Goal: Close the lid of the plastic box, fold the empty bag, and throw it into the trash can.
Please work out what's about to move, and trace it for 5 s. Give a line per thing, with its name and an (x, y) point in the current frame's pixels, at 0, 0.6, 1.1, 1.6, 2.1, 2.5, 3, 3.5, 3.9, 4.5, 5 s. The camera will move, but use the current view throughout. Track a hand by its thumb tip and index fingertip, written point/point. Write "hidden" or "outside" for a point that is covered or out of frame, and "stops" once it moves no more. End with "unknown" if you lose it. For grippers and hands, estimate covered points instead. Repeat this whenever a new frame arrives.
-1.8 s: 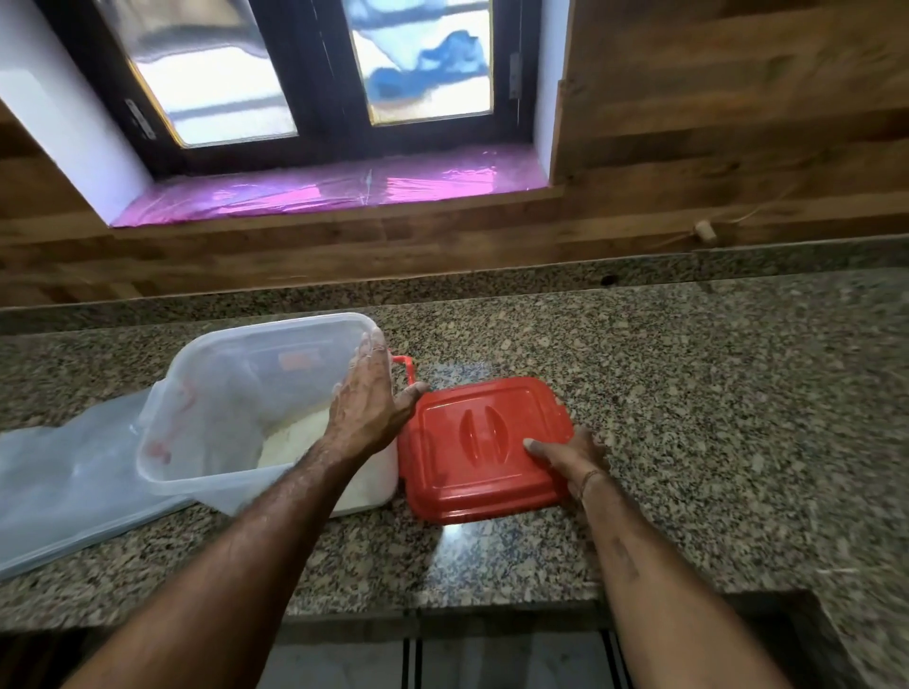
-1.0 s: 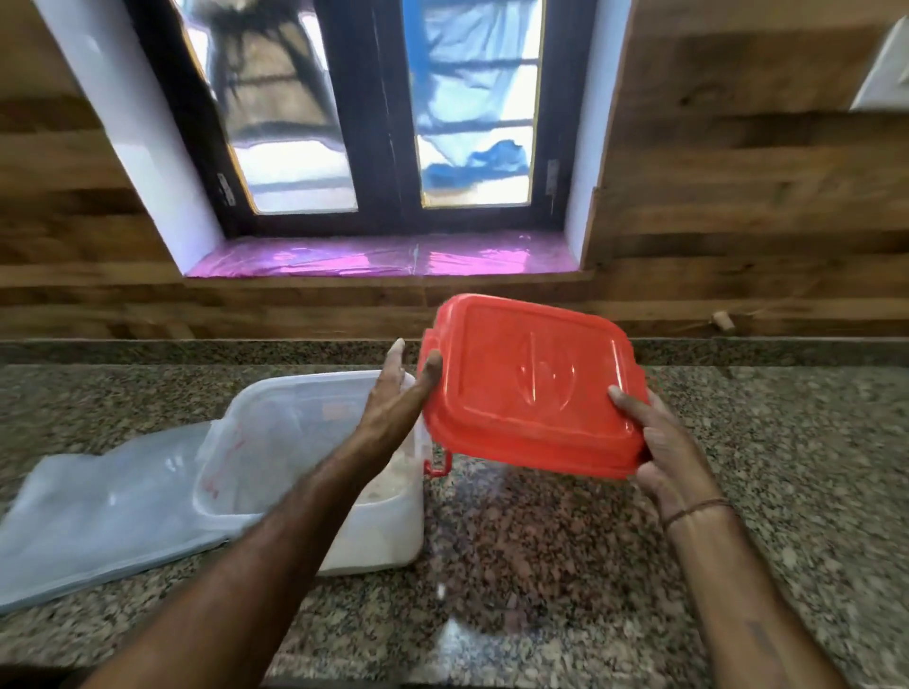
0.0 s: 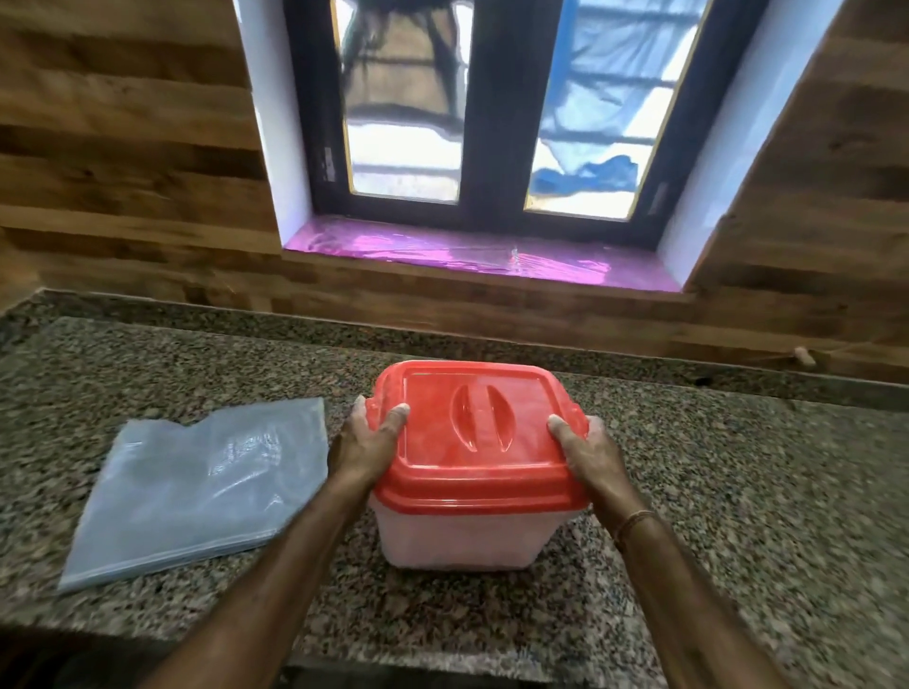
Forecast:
red plastic lid: (479, 429) (467, 432) (468, 429) (471, 433) (471, 431) (468, 433) (516, 353) (535, 316) (535, 314) (514, 312) (514, 312)
translucent plastic box: (469, 526) (469, 526) (469, 526) (469, 526) (469, 526) (453, 532) (501, 434) (522, 387) (520, 392) (529, 380) (529, 380)
empty plastic bag: (199, 486) (199, 486) (199, 486) (199, 486) (199, 486) (199, 486) (199, 486) (199, 486) (199, 486) (244, 478) (259, 482)
left hand: (403, 397)/(365, 395) (393, 399)/(356, 393) (400, 402)/(350, 403) (403, 393)/(365, 377) (403, 398)/(370, 392) (400, 400)/(372, 411) (462, 326)/(441, 346) (491, 293)/(472, 312) (494, 287)/(457, 304) (215, 451)/(160, 447) (176, 513)/(146, 502)
right hand: (551, 412)/(568, 418) (539, 407)/(569, 422) (542, 407)/(581, 426) (545, 413)/(587, 395) (554, 413)/(566, 423) (543, 418)/(559, 428) (573, 345)/(578, 372) (582, 302)/(587, 327) (581, 301)/(594, 323) (324, 464)/(356, 453) (315, 465)/(303, 476)

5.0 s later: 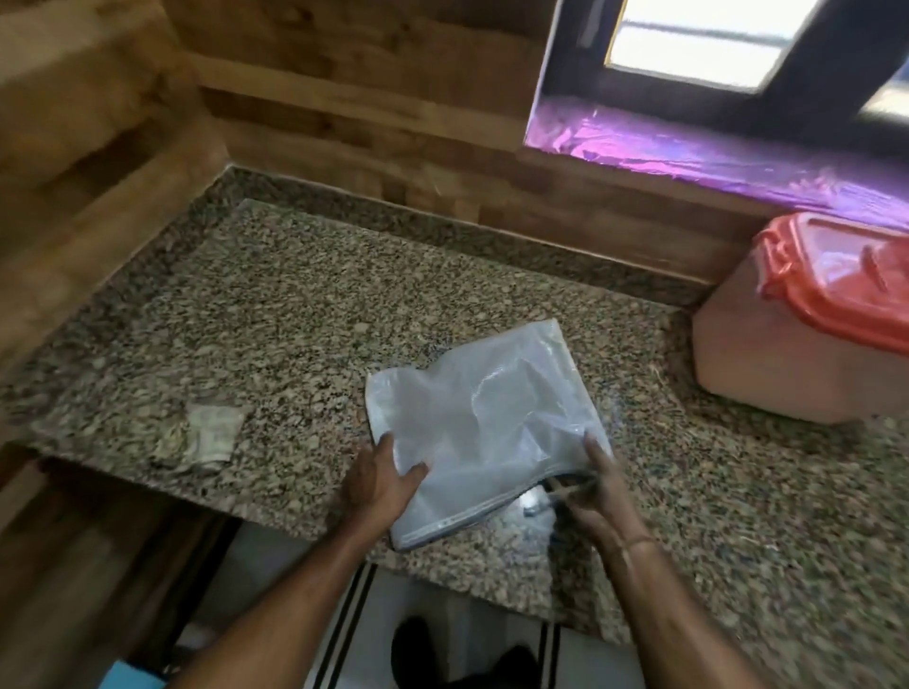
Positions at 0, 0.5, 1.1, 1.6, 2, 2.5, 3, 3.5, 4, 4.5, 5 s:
empty plastic bag: (483, 426) (503, 451) (500, 474) (507, 354) (488, 445) (493, 465) (494, 449) (405, 460) (153, 633) outside outside
left hand: (432, 459)/(388, 433) (453, 388)/(421, 376) (447, 413)/(431, 423) (465, 315)/(463, 337) (468, 504)/(447, 529) (501, 527)/(450, 482) (543, 471)/(501, 477) (395, 531)/(395, 540) outside outside outside
right hand: (577, 436)/(556, 441) (565, 442)/(566, 441) (582, 471)/(593, 482) (640, 341)/(622, 356) (615, 487)/(616, 489) (605, 485)/(618, 481) (600, 471)/(587, 469) (505, 487)/(502, 494) outside outside outside

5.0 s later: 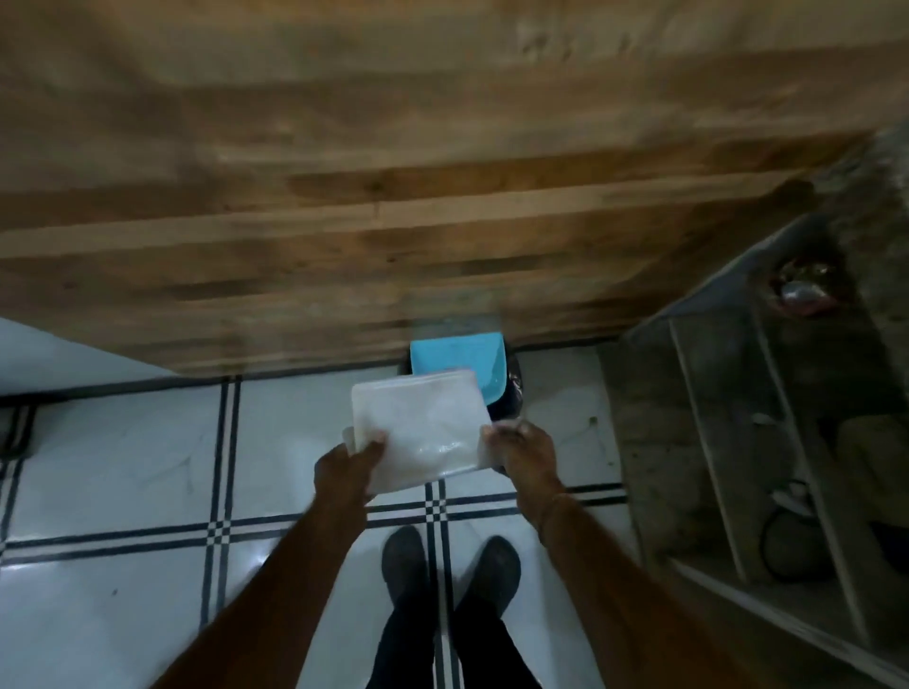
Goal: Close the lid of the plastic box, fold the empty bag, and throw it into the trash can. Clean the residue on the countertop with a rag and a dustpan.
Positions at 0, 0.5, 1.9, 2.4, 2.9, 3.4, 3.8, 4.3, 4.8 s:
empty plastic bag: (420, 428) (417, 400) (458, 393) (460, 393) (460, 393) (460, 393) hidden hidden hidden
blue dustpan: (462, 359) (469, 372) (569, 447) (826, 679) outside outside outside outside outside
left hand: (385, 436)/(373, 439) (400, 400)/(393, 405) (499, 415)/(482, 394) (790, 565)/(781, 475) outside outside outside outside outside
right hand: (484, 430)/(488, 433) (450, 433)/(461, 445) (559, 514)/(557, 512) outside outside outside outside outside outside

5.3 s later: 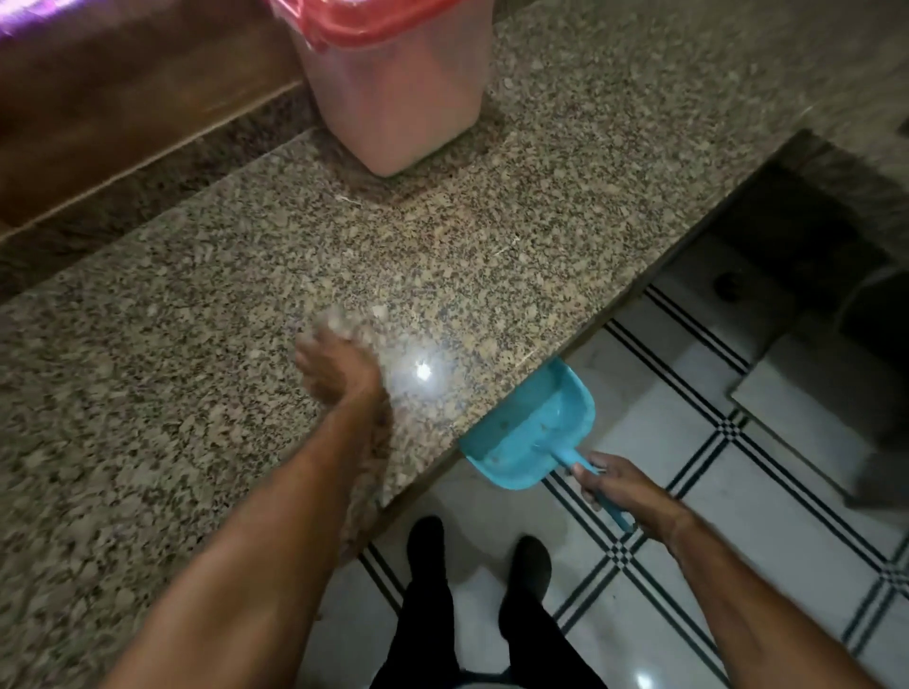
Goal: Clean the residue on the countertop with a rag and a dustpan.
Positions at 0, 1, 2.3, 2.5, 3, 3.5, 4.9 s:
blue dustpan: (530, 426) (526, 427) (563, 400) (561, 402) (574, 397) (588, 400) (598, 386)
small whitish rag: (330, 327) (407, 264) (458, 214) (535, 257) (541, 269) (536, 275) (467, 315)
left hand: (353, 348)/(327, 323) (411, 270)/(407, 257) (461, 221)/(461, 218) (541, 247)/(547, 257) (531, 281)/(532, 274) (546, 283)/(560, 280) (491, 325)/(479, 307)
right hand: (571, 465)/(571, 480) (556, 475)/(551, 485) (588, 446)/(582, 454) (592, 448)/(587, 459) (619, 447)/(610, 453) (650, 445)/(640, 452) (663, 425)/(654, 432)

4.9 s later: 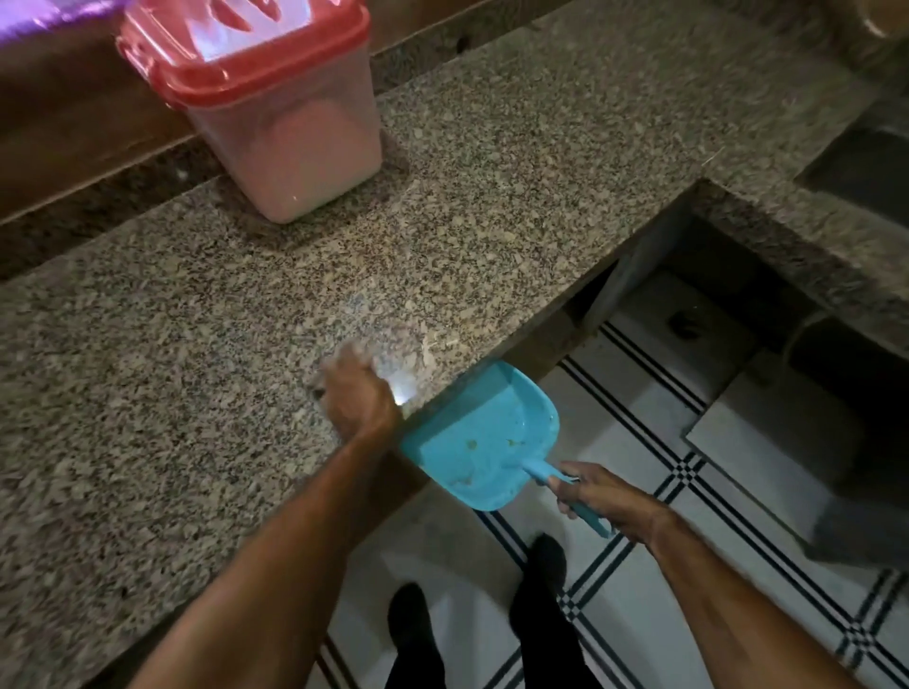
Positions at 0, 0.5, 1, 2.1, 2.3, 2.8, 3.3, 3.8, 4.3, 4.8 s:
blue dustpan: (483, 435) (530, 395) (530, 385) (520, 390) (527, 396) (511, 437) (487, 443) (489, 442) (485, 434) (483, 434)
small whitish rag: (348, 362) (445, 312) (478, 275) (534, 213) (541, 244) (475, 336) (419, 359) (452, 350) (460, 350) (458, 366)
left hand: (367, 373)/(356, 355) (458, 316)/(448, 301) (488, 262)/(480, 280) (545, 214)/(534, 242) (552, 250)/(557, 251) (473, 328)/(485, 331) (404, 349)/(429, 343) (454, 337)/(451, 338) (462, 363)/(454, 346) (463, 370)/(456, 375)
right hand: (544, 476)/(540, 483) (583, 425)/(575, 435) (590, 414)/(580, 422) (557, 438)/(552, 439) (569, 447)/(561, 448) (567, 492)/(557, 493) (546, 498)/(535, 497) (535, 492)/(526, 497) (530, 477)/(523, 484) (528, 460)/(521, 467)

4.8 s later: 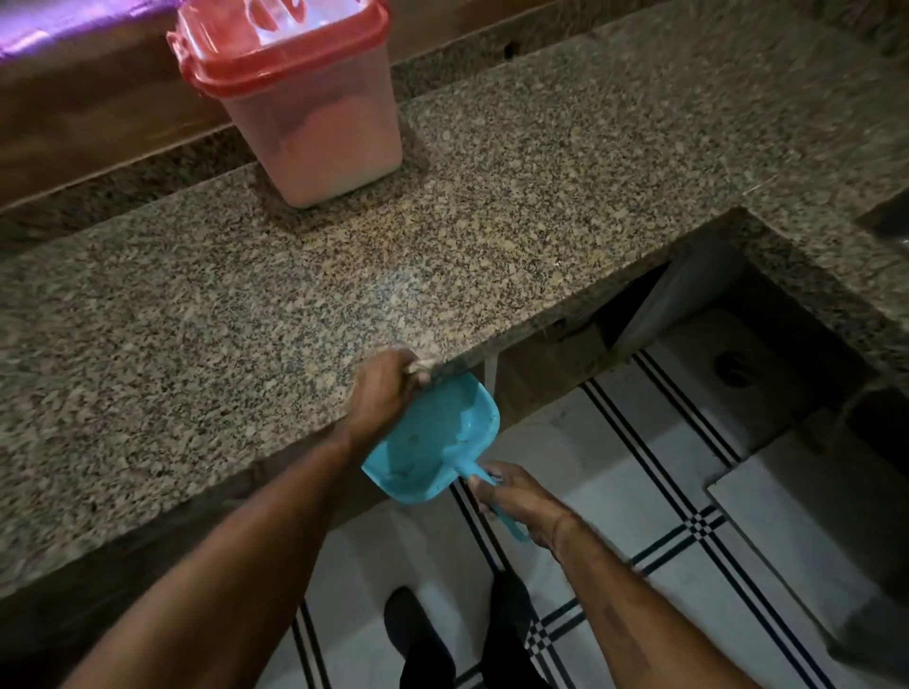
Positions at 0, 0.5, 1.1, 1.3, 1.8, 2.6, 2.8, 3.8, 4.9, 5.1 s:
blue dustpan: (433, 439) (437, 437) (442, 433) (436, 433) (452, 437) (437, 441) (434, 444) (289, 594) outside outside
small whitish rag: (418, 368) (373, 360) (437, 345) (432, 351) (437, 390) (432, 338) (445, 346) (215, 630) outside outside
left hand: (421, 372)/(415, 376) (367, 361)/(358, 364) (441, 346)/(438, 337) (435, 356)/(430, 348) (441, 396)/(434, 397) (429, 334)/(425, 329) (441, 347)/(442, 334) (210, 612)/(219, 627) outside outside
right hand: (470, 474)/(465, 480) (480, 475)/(473, 473) (485, 471)/(479, 474) (484, 468)/(478, 473) (481, 476)/(473, 481) (484, 482)/(479, 484) (483, 486)/(477, 486) (353, 629)/(354, 633) outside outside

